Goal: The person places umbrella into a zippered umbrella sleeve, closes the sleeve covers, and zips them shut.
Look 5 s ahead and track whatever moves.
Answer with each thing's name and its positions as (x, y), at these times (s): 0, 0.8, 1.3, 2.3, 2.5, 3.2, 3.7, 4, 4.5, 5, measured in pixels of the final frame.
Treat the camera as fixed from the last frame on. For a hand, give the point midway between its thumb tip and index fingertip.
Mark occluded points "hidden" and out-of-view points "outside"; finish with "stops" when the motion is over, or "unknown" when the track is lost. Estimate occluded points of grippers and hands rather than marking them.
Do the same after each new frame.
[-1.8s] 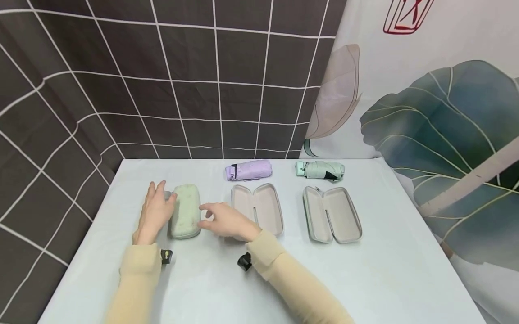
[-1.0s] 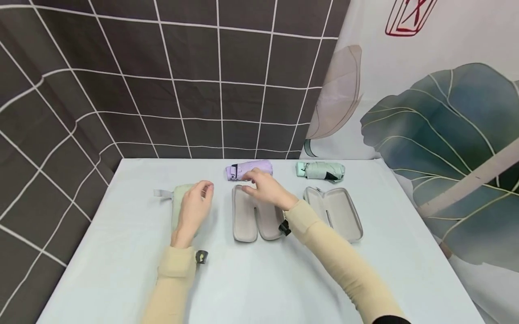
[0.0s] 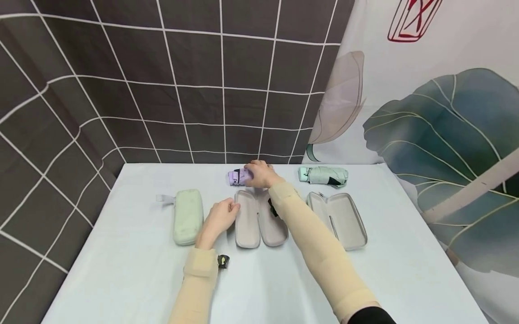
purple folded umbrella: (251, 176) (253, 180) (255, 171) (273, 207) (273, 212) (273, 215) (273, 214) (273, 214) (276, 219) (276, 219)
right hand: (249, 176) (255, 178) (257, 169) (278, 205) (278, 211) (276, 212) (274, 211) (274, 211) (288, 206) (291, 208)

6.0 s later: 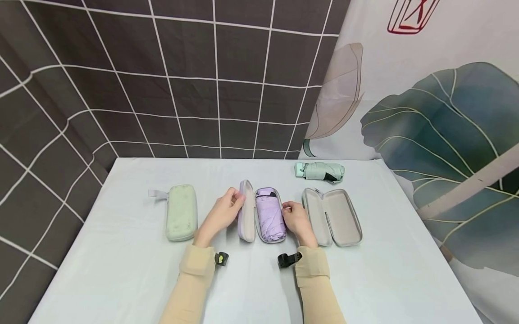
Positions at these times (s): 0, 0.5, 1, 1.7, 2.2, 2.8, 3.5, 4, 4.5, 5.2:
purple zippered umbrella case: (260, 213) (266, 212) (269, 212) stops
left hand: (246, 200) (260, 203) (266, 209) (268, 210) (267, 209) (255, 207) (256, 210) (254, 210) (256, 213) (255, 221)
right hand: (286, 209) (286, 211) (287, 210) (286, 206) (282, 207) (279, 202) (271, 208) (275, 215) stops

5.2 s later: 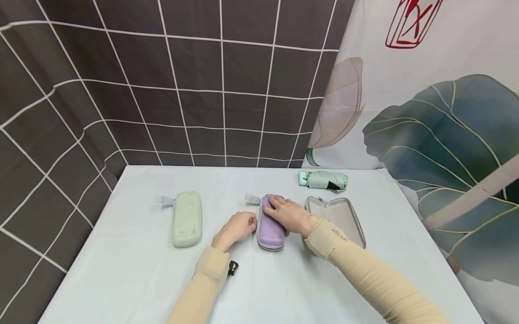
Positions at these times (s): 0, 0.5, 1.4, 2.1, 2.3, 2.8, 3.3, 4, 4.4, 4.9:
purple zippered umbrella case: (272, 222) (270, 222) (264, 222) (263, 222) (261, 220) (260, 220) (260, 218) (260, 217) stops
left hand: (258, 227) (255, 230) (248, 229) (244, 228) (242, 227) (239, 226) (235, 225) (232, 225) stops
right hand: (279, 223) (277, 225) (270, 223) (266, 223) (265, 223) (262, 224) (261, 223) (259, 220) (259, 219) (257, 216)

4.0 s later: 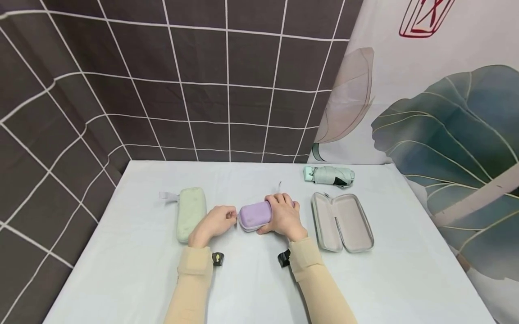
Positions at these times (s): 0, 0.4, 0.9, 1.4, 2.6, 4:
left hand: (237, 222) (237, 222) (237, 225) (238, 223) (243, 224) (257, 225)

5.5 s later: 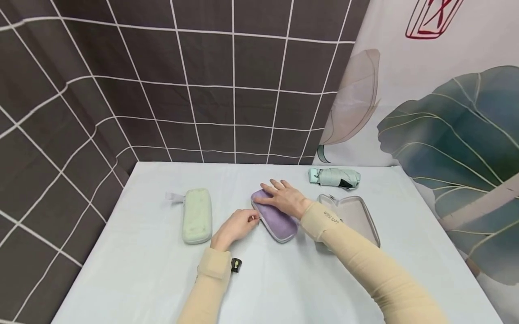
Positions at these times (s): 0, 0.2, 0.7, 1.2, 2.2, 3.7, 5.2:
purple zippered umbrella case: (274, 216) (270, 219) (268, 220) (266, 220) (262, 217) (263, 216) (267, 214)
left hand: (261, 223) (256, 221) (254, 221) (251, 224) (237, 228) (236, 216) (244, 216)
right hand: (270, 201) (273, 206) (275, 209) (276, 210) (278, 213) (276, 219) (273, 220)

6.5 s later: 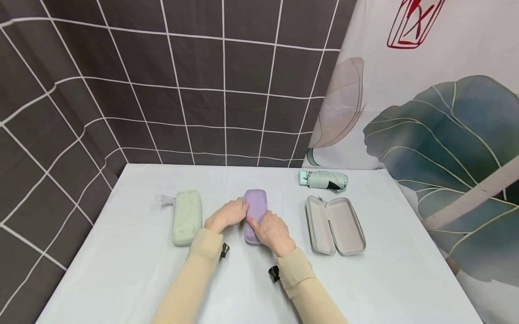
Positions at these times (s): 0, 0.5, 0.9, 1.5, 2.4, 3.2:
left hand: (248, 203) (248, 207) (245, 204) (262, 202) (296, 215) (310, 218)
right hand: (261, 222) (263, 225) (270, 224) (288, 217) (310, 191) (318, 180)

